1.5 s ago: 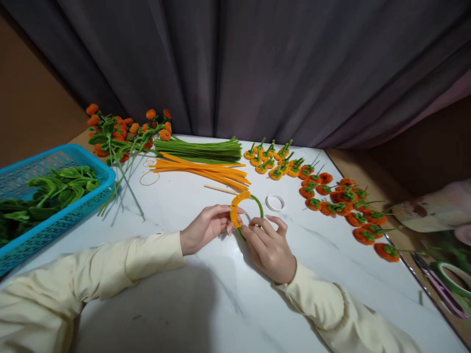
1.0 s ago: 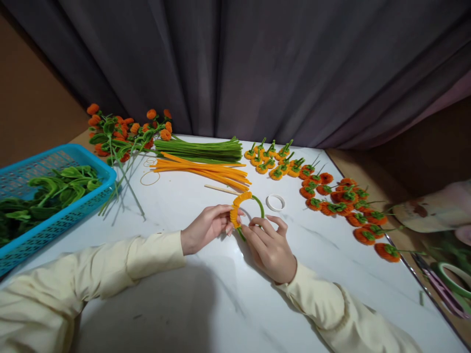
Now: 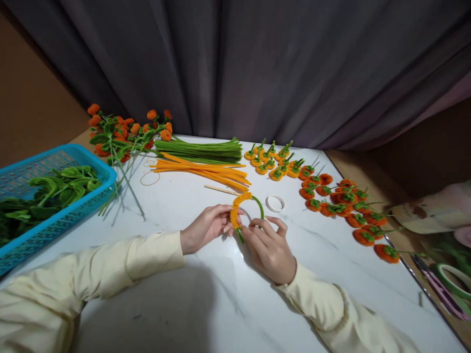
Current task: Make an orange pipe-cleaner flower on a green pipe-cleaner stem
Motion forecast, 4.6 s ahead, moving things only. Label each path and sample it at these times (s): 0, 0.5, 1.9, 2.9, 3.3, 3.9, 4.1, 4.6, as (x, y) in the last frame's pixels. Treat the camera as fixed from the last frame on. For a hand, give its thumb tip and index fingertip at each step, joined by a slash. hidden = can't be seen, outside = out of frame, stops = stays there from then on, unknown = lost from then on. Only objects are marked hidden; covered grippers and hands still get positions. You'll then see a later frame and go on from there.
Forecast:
left hand: (234, 206)/(244, 215) (241, 209)/(237, 223) (240, 211)/(247, 220) (236, 204)/(240, 219) stops
right hand: (249, 233)/(241, 230) (250, 231)/(242, 231) (253, 235)/(243, 234) (253, 243)/(239, 239) stops

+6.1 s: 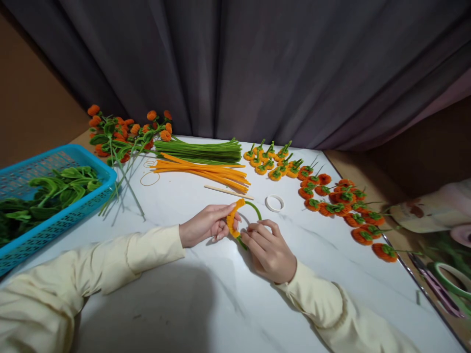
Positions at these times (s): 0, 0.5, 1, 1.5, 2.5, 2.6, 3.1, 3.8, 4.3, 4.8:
left hand: (236, 205)/(241, 220) (235, 203)/(240, 218) (238, 208)/(240, 218) (237, 207)/(243, 215) (236, 206)/(237, 213) (237, 207)/(237, 213) (238, 206)/(239, 213) (237, 206)/(243, 210) (232, 207)/(243, 211) (234, 207)/(243, 216)
right hand: (252, 241)/(239, 238) (253, 238)/(240, 235) (252, 234)/(241, 231) (249, 235)/(241, 233) (244, 232)/(240, 233) (244, 232)/(241, 233) (246, 230)/(241, 231) (247, 231)/(242, 232) (249, 231)/(241, 228) (246, 231)/(239, 229)

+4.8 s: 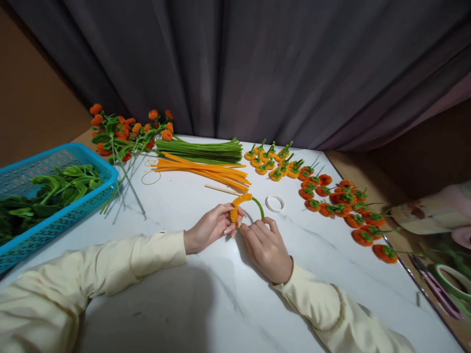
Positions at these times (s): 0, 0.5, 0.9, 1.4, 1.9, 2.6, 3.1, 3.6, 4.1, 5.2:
left hand: (234, 206)/(243, 215) (247, 222)/(243, 223) (247, 219)/(241, 223) (242, 207)/(238, 214) stops
right hand: (247, 231)/(239, 228) (249, 232)/(242, 231) (252, 234)/(244, 234) (248, 235)/(243, 237) (247, 234)/(242, 236) (246, 232)/(241, 231) stops

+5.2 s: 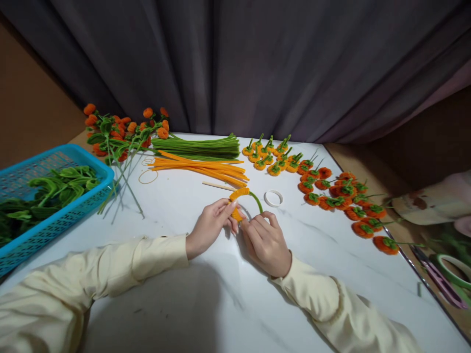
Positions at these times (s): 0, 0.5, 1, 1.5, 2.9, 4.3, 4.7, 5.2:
left hand: (240, 203)/(239, 212) (238, 199)/(235, 206) (240, 204)/(236, 205) (243, 204)/(237, 207) (240, 196)/(241, 204) (239, 193)/(243, 196) (239, 195)/(245, 199) (241, 190)/(241, 208)
right hand: (247, 227)/(239, 227) (247, 228)/(239, 229) (250, 229)/(240, 230) (249, 228)/(239, 226) (243, 227)/(239, 234) (244, 217)/(239, 214) (248, 218)/(240, 219) (246, 221)/(238, 222)

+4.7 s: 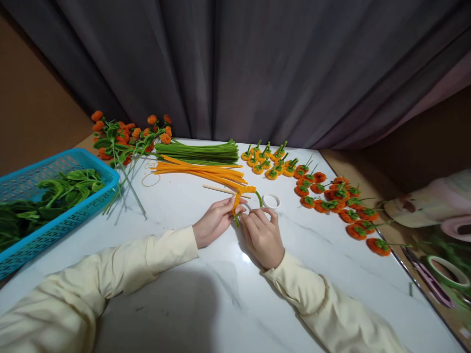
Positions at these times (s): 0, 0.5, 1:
left hand: (238, 197)/(243, 201) (240, 192)/(239, 209) (239, 192)/(238, 209)

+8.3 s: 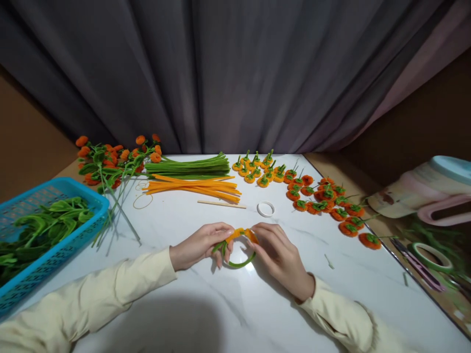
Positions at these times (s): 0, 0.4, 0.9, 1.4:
green pipe-cleaner loop with orange coils: (239, 235) (243, 247) (243, 243) (246, 238)
left hand: (235, 232)/(235, 238) (245, 247)/(244, 249) (243, 242)/(245, 242) (248, 237)/(253, 242)
right hand: (254, 243)/(250, 233) (255, 246)/(248, 247) (263, 244)/(250, 243) (266, 241)/(254, 232)

